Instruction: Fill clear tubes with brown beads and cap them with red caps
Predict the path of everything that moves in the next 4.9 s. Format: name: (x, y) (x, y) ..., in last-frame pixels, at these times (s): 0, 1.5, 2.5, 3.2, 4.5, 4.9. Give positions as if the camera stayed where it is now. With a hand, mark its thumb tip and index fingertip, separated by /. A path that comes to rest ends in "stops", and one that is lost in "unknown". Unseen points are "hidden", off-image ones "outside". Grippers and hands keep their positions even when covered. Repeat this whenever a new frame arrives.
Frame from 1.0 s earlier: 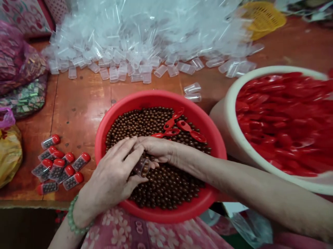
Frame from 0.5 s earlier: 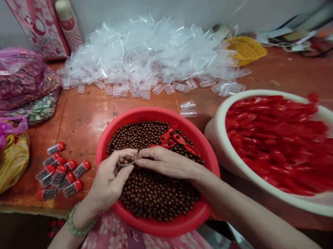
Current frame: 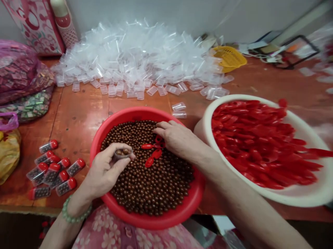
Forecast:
clear plastic tube with brown beads: (123, 154) (117, 152) (106, 147) (108, 146) stops
red plastic cap: (159, 140) (114, 145) (113, 152) (110, 150) (107, 131) (113, 130)
red plastic cap: (153, 158) (147, 163) stops
left hand: (128, 157)/(131, 150) (127, 156)/(130, 144) (122, 149)/(115, 137) (124, 150)/(117, 141) (100, 135)/(121, 139) (102, 135)/(120, 138)
right hand: (164, 135)/(155, 137) (125, 148)/(117, 142) (122, 155)/(120, 152) (121, 153)/(110, 141) (115, 131)/(116, 127) (120, 129)/(120, 126)

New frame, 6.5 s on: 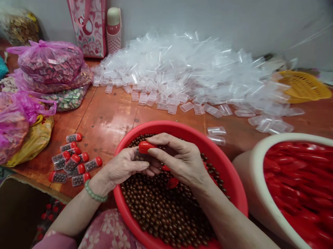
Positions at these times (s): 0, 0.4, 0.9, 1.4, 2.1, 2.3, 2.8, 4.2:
clear plastic tube with brown beads: (142, 156) (143, 155) (144, 157) (142, 158) (144, 159) (144, 158) (139, 155) (131, 156)
red plastic cap: (147, 147) (154, 143) (149, 145) (148, 145) (146, 148) (146, 149) (139, 146) (131, 144)
left hand: (155, 166)/(158, 162) (155, 165)/(159, 163) (156, 171)/(159, 163) (142, 164)/(159, 156) (153, 166)/(159, 160) (154, 166)/(159, 163) (149, 157)/(155, 156) (124, 135)/(136, 141)
right hand: (148, 149)/(146, 144) (156, 145)/(154, 141) (153, 148)/(149, 144) (152, 147)/(150, 142) (150, 150)/(147, 147) (150, 151)/(148, 150) (132, 168)/(137, 141) (135, 164)/(138, 134)

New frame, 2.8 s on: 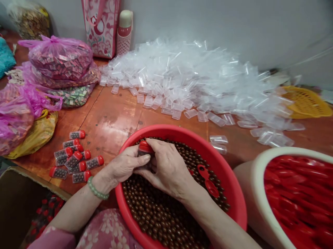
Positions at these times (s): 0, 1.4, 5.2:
clear plastic tube with brown beads: (145, 156) (137, 157) hidden
left hand: (157, 159)/(161, 159) (131, 135)/(143, 142) (172, 92)/(175, 89)
right hand: (136, 168)/(144, 142) (139, 164)/(146, 135) (168, 113)/(179, 92)

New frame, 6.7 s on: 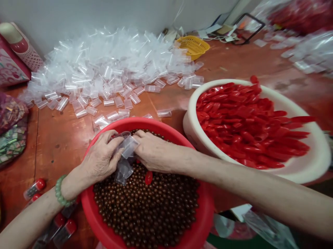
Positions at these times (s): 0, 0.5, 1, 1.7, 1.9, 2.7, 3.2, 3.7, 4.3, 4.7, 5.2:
bunch of empty clear tubes: (125, 154) (130, 154) (125, 158) (123, 161) (125, 158) (122, 156) stops
clear plastic tube with brown beads: hidden hidden hidden hidden hidden (150, 173) (150, 170) (151, 167) (147, 185) (148, 191) (149, 188)
red plastic cap: (145, 162) (145, 162) (137, 199) stops
red plastic cap: (149, 177) (149, 177) (134, 208) (134, 246) stops
left hand: (120, 149)/(126, 142) (124, 148)/(127, 144) (131, 141)/(129, 141) (130, 149)/(132, 144) (131, 153)/(131, 143) (125, 198)/(130, 190) (143, 197)/(141, 190) (148, 211)/(142, 214) (143, 214)/(137, 218) (151, 206)/(140, 186) (141, 198)/(137, 183)
right hand: (137, 156)/(128, 149) (139, 160)/(137, 156) (128, 190)/(132, 186) (131, 190)/(126, 189) (131, 180)/(119, 179) (153, 173)/(152, 173) (164, 172)/(148, 174) (161, 177)/(155, 172) (149, 203)/(142, 191) (157, 224)/(137, 191) (153, 199)/(141, 186)

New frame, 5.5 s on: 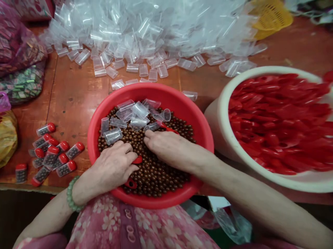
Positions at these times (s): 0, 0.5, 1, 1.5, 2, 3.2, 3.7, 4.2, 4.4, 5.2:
clear plastic tube with brown beads: (149, 144) (142, 145) (140, 146) (128, 140) (127, 144) (116, 124) (116, 131) (123, 130) (121, 129) (119, 130)
red plastic cap: (137, 160) (137, 160) (137, 160) (137, 160) (137, 160) (155, 146) (153, 116) (155, 108) (150, 113) (150, 113)
left hand: (138, 167)/(135, 161) (139, 167)/(132, 168) (145, 156)/(149, 137) (138, 145)/(142, 137) (134, 148)/(136, 143) (128, 139)/(130, 112) (117, 150)/(131, 117) (136, 147)/(136, 120) (139, 139)/(132, 122) (113, 138)/(133, 120)
right hand: (156, 143)/(150, 147) (144, 155)/(133, 142) (145, 157)/(128, 141) (139, 142)/(133, 138) (139, 142)/(139, 135) (145, 154)/(144, 156) (144, 113)/(137, 110) (142, 105)/(149, 90) (139, 111)/(144, 102) (140, 118)/(135, 111)

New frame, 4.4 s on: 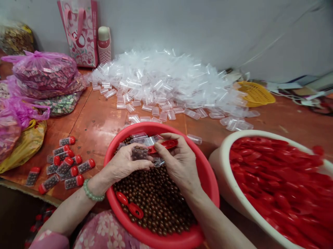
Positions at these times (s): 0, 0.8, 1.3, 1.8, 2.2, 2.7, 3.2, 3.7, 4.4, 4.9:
clear plastic tube with brown beads: (140, 154) (139, 155) (140, 155) (138, 157) (140, 154) (138, 152) (139, 154) (143, 159) (140, 161) (139, 162)
red plastic cap: (163, 146) (162, 146) (162, 141) (143, 149) (153, 152) (149, 149) (153, 149) (162, 145) (144, 151) (140, 152)
left hand: (156, 165)/(149, 150) (134, 160)/(152, 149) (144, 161)/(154, 152) (147, 163)/(150, 162) (146, 160)/(149, 159) (146, 159)/(148, 157) (149, 162)/(155, 158) (151, 168)/(157, 163) (154, 175)/(153, 164) (154, 174)/(149, 164)
right hand: (157, 143)/(161, 137) (157, 149)/(153, 142) (158, 144)/(154, 132) (144, 152)/(137, 144) (154, 154)/(144, 146) (150, 151)/(141, 143) (158, 152)/(152, 138) (161, 149)/(160, 135) (144, 154)/(139, 143) (141, 152)/(138, 145)

